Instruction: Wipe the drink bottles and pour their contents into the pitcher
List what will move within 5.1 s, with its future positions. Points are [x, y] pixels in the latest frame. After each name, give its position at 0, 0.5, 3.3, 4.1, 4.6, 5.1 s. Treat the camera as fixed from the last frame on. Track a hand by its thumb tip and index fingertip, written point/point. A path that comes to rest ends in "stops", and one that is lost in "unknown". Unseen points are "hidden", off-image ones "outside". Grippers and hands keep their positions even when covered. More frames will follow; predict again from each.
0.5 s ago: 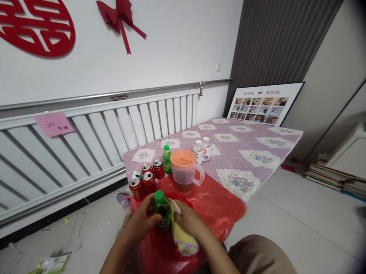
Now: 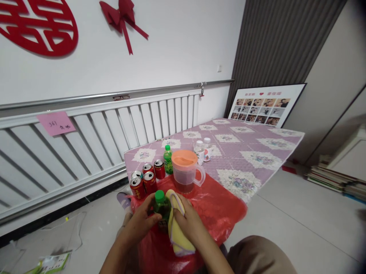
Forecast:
yellow cloth: [178, 228] [180, 238] [176, 236] [179, 214] [178, 220] [179, 238]
right hand: [177, 209]/[173, 193] [178, 217]/[175, 199] [177, 217]/[177, 199] [175, 200]/[163, 187] [176, 204]/[171, 187] [177, 216]/[172, 199]

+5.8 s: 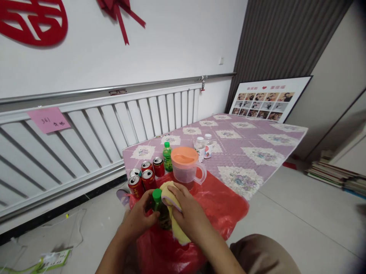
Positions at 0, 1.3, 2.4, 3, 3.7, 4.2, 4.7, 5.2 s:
yellow cloth: [175, 213] [174, 217] [175, 198] [179, 215] [176, 218] [175, 220] [177, 229] [178, 225]
left hand: [159, 212]/[160, 192] [156, 216]/[157, 196] [161, 214]/[154, 199] [161, 213]/[154, 198] [162, 211]/[154, 194] [166, 209]/[158, 193] [159, 218]/[160, 192] [165, 215]/[158, 193]
right hand: [172, 203]/[166, 187] [177, 210]/[178, 192] [169, 192]/[154, 187] [176, 199]/[168, 184] [176, 206]/[174, 188] [177, 211]/[177, 192] [177, 216]/[177, 199] [178, 211]/[177, 194]

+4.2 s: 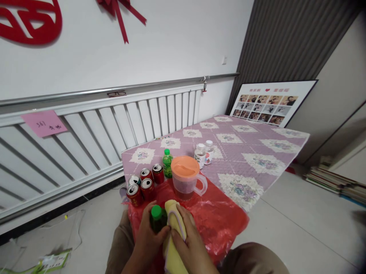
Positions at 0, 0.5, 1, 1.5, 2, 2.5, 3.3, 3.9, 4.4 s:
yellow cloth: [174, 238] [175, 244] [176, 241] [173, 238] [175, 244] [169, 233] [168, 232] [175, 242] [169, 232]
left hand: [164, 225]/[156, 206] [157, 235]/[159, 205] [163, 230]/[157, 206] [158, 231]/[156, 208] [161, 229]/[152, 206] [163, 227]/[156, 205] [161, 227]/[156, 202] [160, 229]/[153, 204] [161, 226]/[154, 204]
right hand: [175, 228]/[175, 206] [175, 230]/[175, 211] [176, 227]/[176, 207] [174, 227]/[176, 204] [175, 228]/[174, 210] [171, 225]/[173, 202] [171, 224]/[173, 201] [176, 225]/[174, 207] [172, 222]/[173, 201]

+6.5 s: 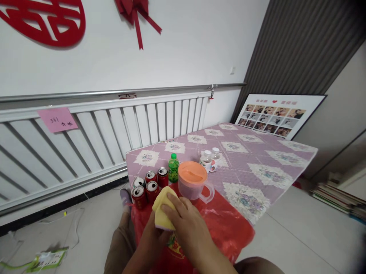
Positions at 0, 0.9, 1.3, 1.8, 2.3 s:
yellow cloth: [164, 209] [175, 238] [176, 248] [170, 237] [177, 251]
right hand: [173, 219]/[160, 206] [176, 236]/[176, 212] [178, 233]/[179, 212] [174, 233]/[176, 207] [179, 237]/[177, 214]

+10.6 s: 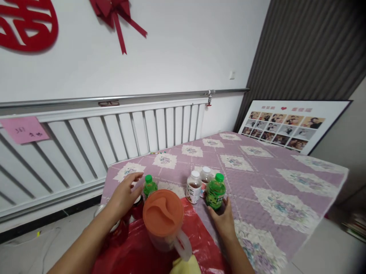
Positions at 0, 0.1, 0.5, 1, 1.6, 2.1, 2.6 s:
green tea bottle: [150, 189] [150, 189] [148, 192] [96, 199] outside outside outside
left hand: [143, 185]/[143, 175] [147, 182]/[147, 171] [147, 184]/[151, 179] [97, 173]/[102, 155] outside/[92, 234] outside outside

